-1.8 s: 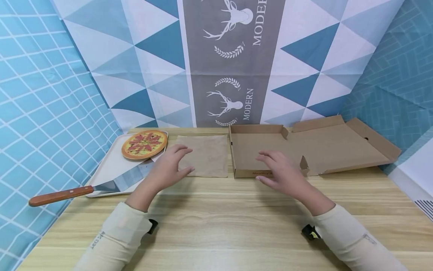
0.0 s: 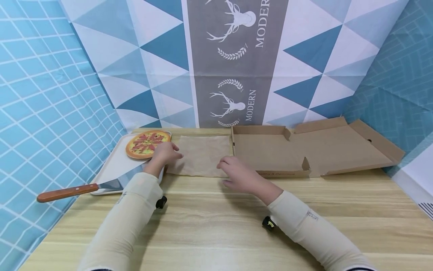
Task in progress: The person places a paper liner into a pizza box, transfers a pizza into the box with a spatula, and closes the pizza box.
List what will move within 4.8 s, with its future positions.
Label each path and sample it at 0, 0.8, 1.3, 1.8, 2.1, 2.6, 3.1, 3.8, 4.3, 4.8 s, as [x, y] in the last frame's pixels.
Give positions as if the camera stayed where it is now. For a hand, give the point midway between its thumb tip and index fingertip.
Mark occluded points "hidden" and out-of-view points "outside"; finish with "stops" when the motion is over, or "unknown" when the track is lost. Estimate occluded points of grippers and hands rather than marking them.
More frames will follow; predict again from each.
brown paper liner: [202, 155] [202, 156] [202, 157] [202, 158] [200, 157] [193, 151] [192, 146] [204, 140] [217, 138] [227, 139]
left hand: [175, 154] [176, 158] [173, 158] [172, 154] [169, 150] [163, 147] [159, 145] [167, 140] [179, 139] [190, 141]
right hand: [217, 175] [218, 174] [219, 173] [227, 172] [233, 173] [242, 171] [251, 170] [255, 162] [254, 152] [258, 145]

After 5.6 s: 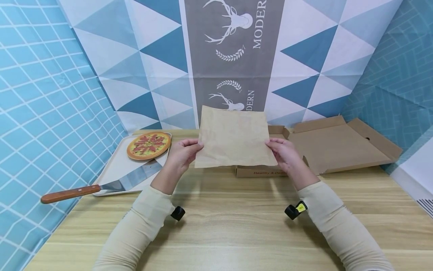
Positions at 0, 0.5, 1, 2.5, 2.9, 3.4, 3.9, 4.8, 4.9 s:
brown paper liner: [235, 138] [239, 139] [239, 136] [247, 131] [254, 134] [262, 138] [264, 141] [270, 146] [271, 148]
left hand: [198, 143] [202, 143] [202, 142] [214, 133] [223, 134] [235, 136] [240, 136] [246, 140] [245, 141]
right hand: [263, 141] [267, 141] [276, 140] [304, 151] [306, 160] [305, 164] stops

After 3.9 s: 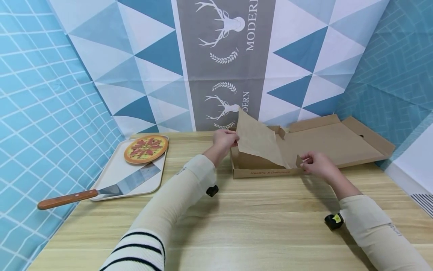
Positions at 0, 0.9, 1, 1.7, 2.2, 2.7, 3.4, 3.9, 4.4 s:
brown paper liner: [259, 141] [265, 146] [266, 148] [266, 151] [264, 151] [264, 151] [260, 151] stops
left hand: [235, 137] [241, 141] [241, 142] [236, 149] [233, 149] [234, 149] [236, 150] [237, 150] [225, 154]
right hand: [299, 163] [299, 163] [299, 163] [299, 163] [299, 163] [299, 163] [300, 162] [292, 157] [274, 159]

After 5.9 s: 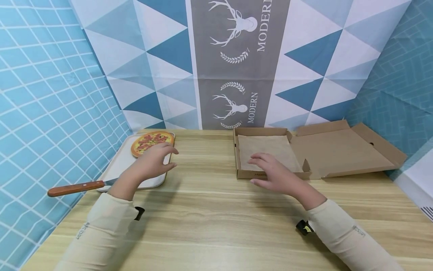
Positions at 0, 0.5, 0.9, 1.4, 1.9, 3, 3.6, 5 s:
metal spatula with wooden handle: [111, 182] [111, 182] [111, 182] [111, 182] [115, 183] [116, 183] [117, 179] [173, 171]
left hand: [172, 161] [148, 164] [131, 170] [109, 178] [95, 185] [94, 191] [95, 187] [152, 176]
right hand: [247, 173] [245, 175] [238, 180] [227, 182] [215, 182] [200, 185] [195, 186] [175, 177]

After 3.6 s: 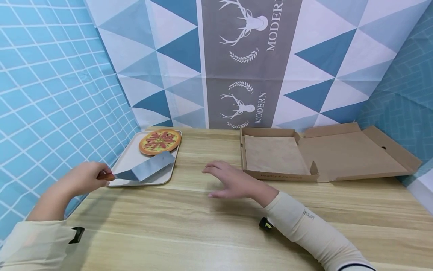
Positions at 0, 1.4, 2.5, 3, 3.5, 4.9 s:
metal spatula with wooden handle: [127, 175] [181, 168] [198, 157] [201, 155] [197, 154] [152, 166]
left hand: [105, 182] [160, 173] [167, 166] [162, 173] [158, 174] [124, 181]
right hand: [201, 184] [182, 175] [173, 169] [174, 169] [173, 169] [173, 177]

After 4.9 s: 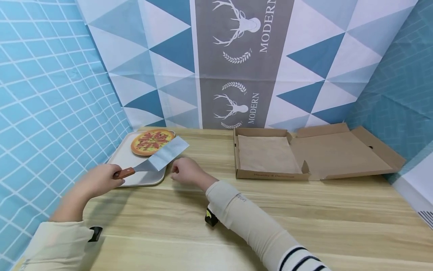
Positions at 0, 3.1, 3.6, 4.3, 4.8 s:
metal spatula with wooden handle: [145, 166] hidden [114, 176] [123, 171] [126, 168]

